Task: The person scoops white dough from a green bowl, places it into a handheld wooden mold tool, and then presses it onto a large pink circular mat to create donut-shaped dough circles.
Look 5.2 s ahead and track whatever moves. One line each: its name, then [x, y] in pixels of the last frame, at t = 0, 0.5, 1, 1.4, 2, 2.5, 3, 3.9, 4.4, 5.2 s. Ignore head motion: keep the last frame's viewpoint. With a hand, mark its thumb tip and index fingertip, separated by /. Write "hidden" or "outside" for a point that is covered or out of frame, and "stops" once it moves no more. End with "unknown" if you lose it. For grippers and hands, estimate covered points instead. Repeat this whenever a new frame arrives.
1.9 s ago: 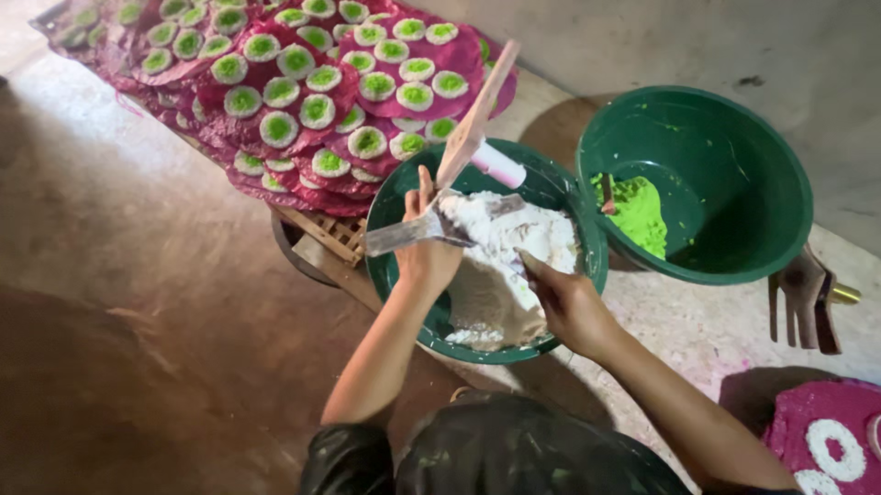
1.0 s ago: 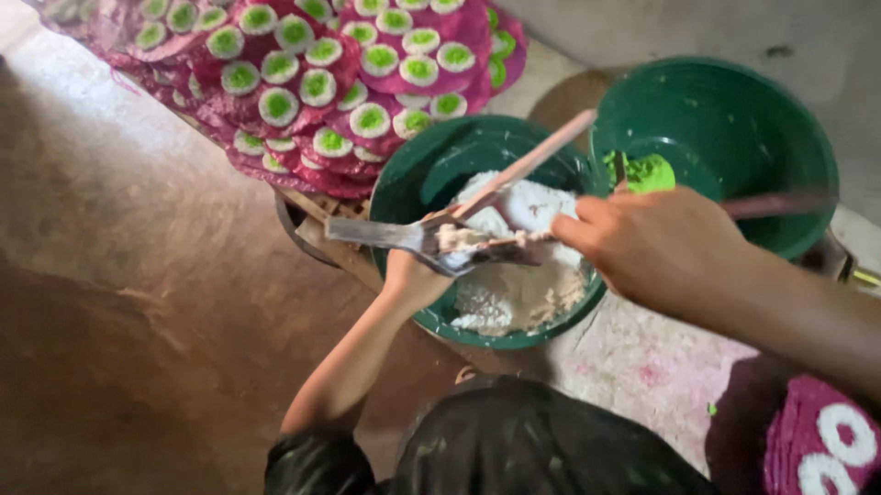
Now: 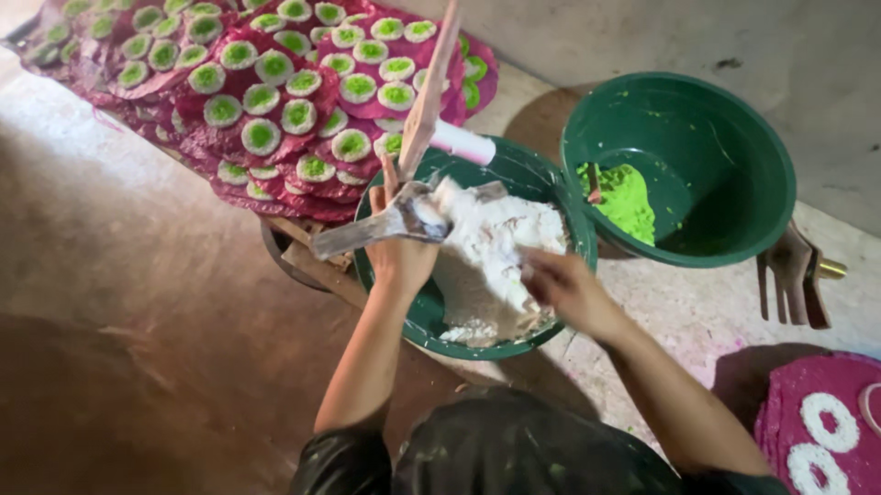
wooden mold barrel with brass tube: [413, 216] [375, 181] [582, 334] [735, 458] outside outside outside outside outside [838, 456]
wooden plunger with pale piston: [424, 124] [384, 106] [801, 356] outside outside outside outside outside outside outside
thin white guide ring: [873, 410] [873, 410] [873, 410] [873, 410] [873, 410] [873, 410] [814, 428] [840, 449] stops
round pink mat: [837, 433] [837, 433] [837, 433] [837, 433] outside outside [878, 494] stops
left hand: [440, 212]/[387, 156] [407, 191]/[404, 172] [593, 375]/[609, 314] outside/[781, 471] [819, 363]/[796, 339] [700, 399]/[689, 379] [750, 468]/[796, 449] [812, 463]/[816, 417] [860, 385]/outside [770, 338]/[791, 350]
right hand: [525, 268]/[512, 251] [528, 292]/[519, 254] [812, 371]/[877, 272] outside outside outside outside outside outside outside

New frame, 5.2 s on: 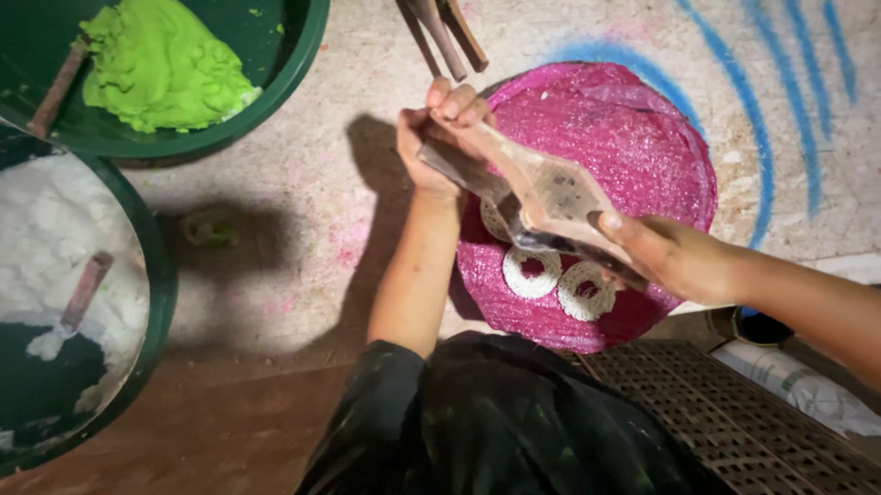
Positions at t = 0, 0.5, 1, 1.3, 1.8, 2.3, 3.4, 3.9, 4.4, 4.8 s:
wooden mold barrel with brass tube: [520, 213] [512, 182] [604, 188] [672, 176] [664, 172] [544, 128] [548, 133] [741, 117] [782, 152] [638, 149]
wooden plunger with pale piston: [557, 190] [551, 171] [665, 183] [759, 195] [739, 186] [594, 110] [596, 121] [803, 125] [838, 171] [681, 133]
thin white guide ring: [507, 216] [507, 216] [507, 216] [506, 204] [533, 136] [525, 138] [525, 138] [537, 137] [596, 125] [596, 129]
left hand: [402, 112]/[431, 112] [395, 64]/[434, 69] [514, 139]/[514, 113] [497, 248]/[518, 154] [532, 168]/[538, 83] outside/[483, 6] [474, 22]/[506, 27] [533, 174]/[523, 77] [581, 171]/[595, 65] outside
right hand: [601, 213]/[609, 267] [591, 199]/[600, 243] [697, 214]/[677, 241] [803, 245]/[691, 213] [769, 233]/[695, 220] [630, 125]/[620, 191] [642, 138]/[639, 192] [837, 179]/[726, 171] [859, 224]/[740, 215] [717, 156]/[669, 213]

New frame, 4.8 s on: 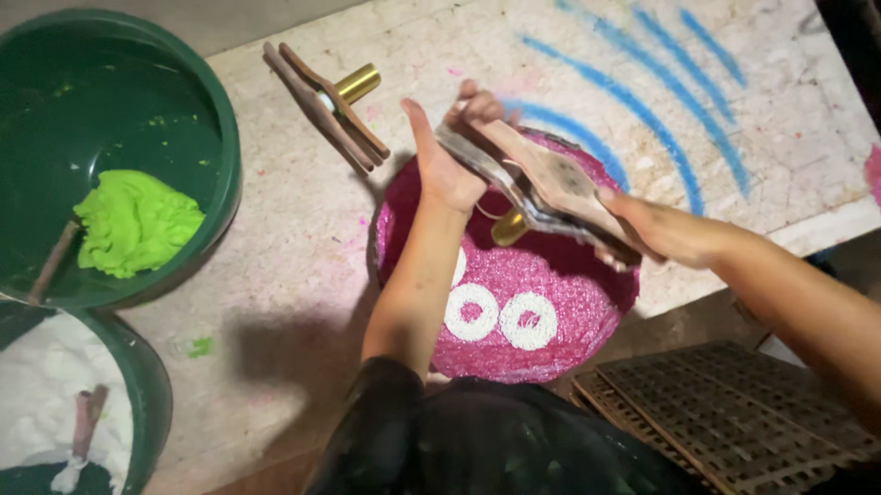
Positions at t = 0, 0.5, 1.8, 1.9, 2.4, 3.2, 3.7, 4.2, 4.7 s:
wooden mold barrel with brass tube: [534, 203] [500, 194] [544, 137] [545, 145] [341, 380] outside outside outside outside
wooden plunger with pale piston: [564, 182] [526, 174] [582, 133] [584, 142] [429, 468] outside outside outside outside
wooden spatula coated in white dough: [83, 430] [83, 430] [83, 430] [83, 430] [83, 430] [83, 430] [80, 440] outside [82, 438]
thin white guide ring: [497, 193] [497, 193] [494, 189] [495, 209] [476, 265] stops
left hand: [406, 107]/[468, 92] [387, 119]/[420, 138] [505, 220]/[465, 153] [504, 234]/[460, 169] [419, 294]/[368, 268] outside outside outside outside
right hand: [606, 191]/[596, 246] [560, 179]/[584, 218] [633, 166]/[617, 194] [635, 176]/[620, 200] [487, 480]/[491, 392] outside outside outside outside

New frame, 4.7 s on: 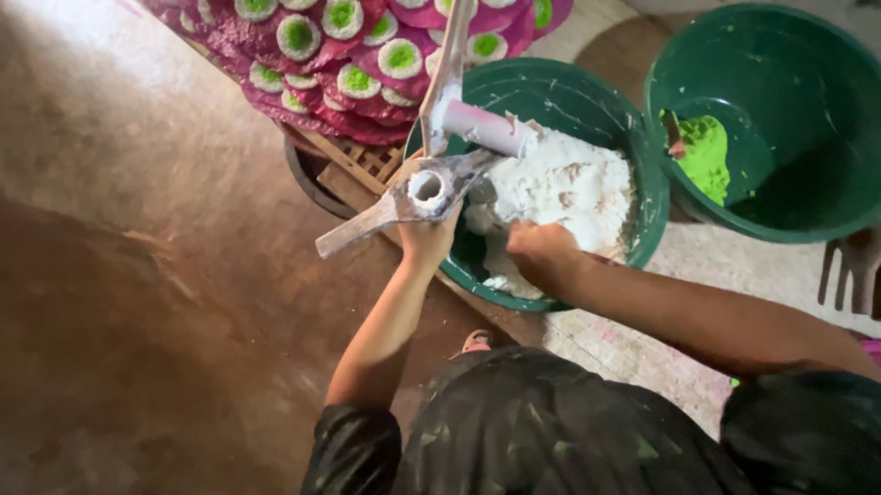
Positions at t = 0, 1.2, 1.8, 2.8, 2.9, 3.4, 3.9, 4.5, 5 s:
wooden mold barrel with brass tube: [424, 188] [497, 181] [500, 192] [499, 213] [499, 221] [484, 185] [491, 172] [603, 280] [746, 459]
wooden plunger with pale piston: [440, 113] [530, 100] [545, 104] [562, 152] [570, 162] [524, 103] [528, 70] [809, 272] outside
wooden spatula coated in white dough: [498, 228] [557, 251] [616, 229] [713, 257] [726, 254] [558, 184] [550, 218] [504, 220] [469, 222]
left hand: [461, 188]/[443, 163] [508, 196]/[512, 143] [517, 186]/[512, 150] [517, 231]/[523, 178] [521, 226]/[524, 166] [504, 179]/[489, 137] [516, 178]/[510, 141] [592, 318]/[629, 304] outside/[785, 472]
right hand: [524, 248]/[521, 241] [582, 280]/[568, 236] [640, 260]/[634, 236] [675, 276]/[661, 266] [679, 276]/[667, 262] [619, 242]/[602, 212] [576, 242]/[570, 210] [855, 290]/[880, 190] outside

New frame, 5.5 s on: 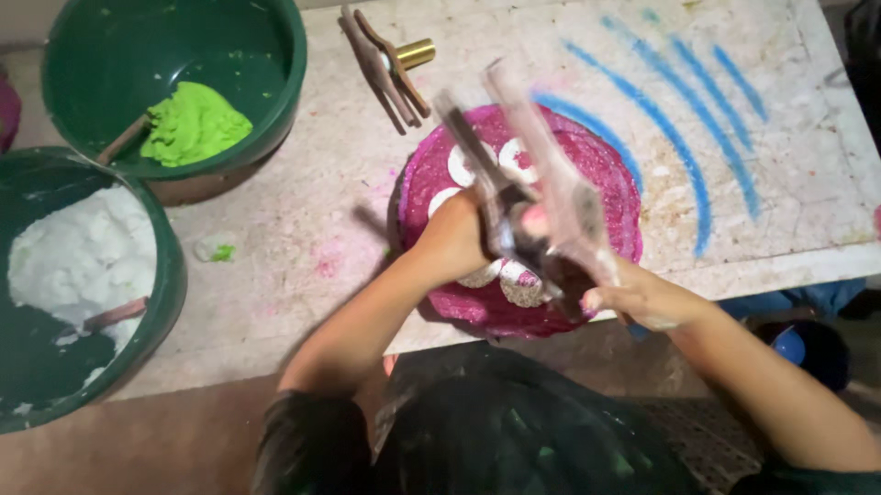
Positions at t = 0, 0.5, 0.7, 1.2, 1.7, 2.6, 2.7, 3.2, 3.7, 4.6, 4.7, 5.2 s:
wooden mold barrel with brass tube: [507, 220] [642, 175] [554, 212] [518, 192] [517, 194] [598, 191] [624, 187] [678, 205] [677, 222] [560, 215] [566, 215] [550, 206]
wooden plunger with pale piston: [575, 213] [704, 193] [611, 209] [558, 170] [548, 177] [645, 189] [675, 185] [734, 213] [727, 236] [589, 204] [598, 203] [576, 196]
thin white guide ring: [502, 217] [507, 209] [509, 210] [509, 210] [509, 210] [505, 205] [506, 204] [534, 204] [559, 219] stops
left hand: [517, 233]/[518, 204] [487, 214]/[493, 191] [488, 133]/[518, 129] [441, 113]/[464, 108] [447, 120]/[460, 125] [521, 202]/[497, 152] [515, 235]/[496, 157] [533, 242]/[526, 158] [541, 252]/[541, 232] [491, 136]/[508, 153] [503, 139]/[515, 154] [488, 124]/[500, 141]
right hand: [588, 301]/[558, 238] [647, 265]/[642, 223] [617, 257]/[584, 255] [595, 189]/[593, 242] [575, 189]/[592, 235] [672, 205]/[634, 228] [701, 211]/[642, 237] [760, 247]/[670, 244] [756, 273]/[671, 279] [616, 214]/[627, 264] [623, 214]/[633, 250] [601, 211]/[608, 243]

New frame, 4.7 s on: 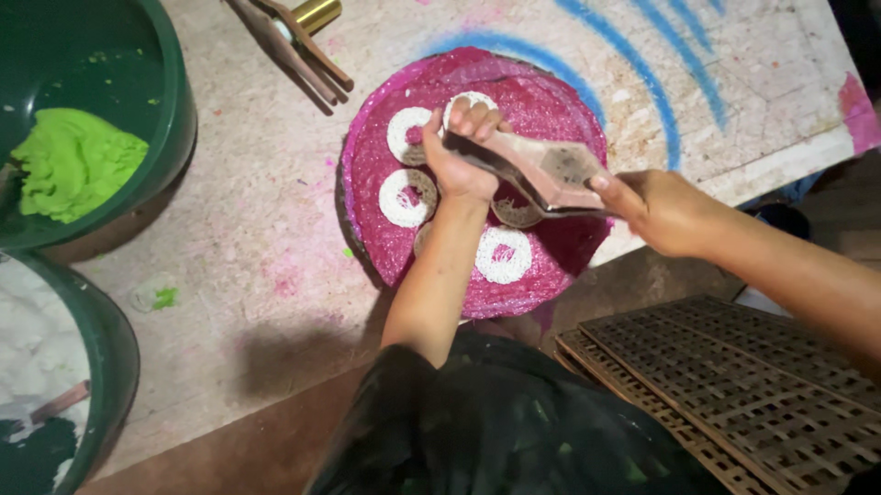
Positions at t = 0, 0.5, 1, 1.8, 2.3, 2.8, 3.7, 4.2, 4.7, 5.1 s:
wooden mold barrel with brass tube: [530, 190] [511, 184] [669, 157] [629, 233] outside outside outside outside outside outside
wooden plunger with pale piston: [564, 169] [538, 167] [715, 155] [680, 245] outside outside outside outside outside outside
wooden spatula coated in white dough: [55, 406] [55, 406] [55, 406] [55, 406] [55, 406] [55, 406] outside [49, 397] outside outside
thin white guide ring: [519, 201] [519, 201] [517, 193] [541, 142] [541, 142] hidden hidden hidden hidden hidden
left hand: [437, 109]/[456, 128] [415, 96]/[435, 118] [530, 218]/[492, 146] [590, 279]/[603, 249] [441, 465]/[454, 429] outside outside outside outside outside
right hand: [596, 181]/[611, 212] [570, 182]/[582, 209] [759, 188]/[697, 212] [714, 322]/[683, 298] outside/[545, 475] [9, 458]/outside outside [59, 402]/[64, 377] outside outside

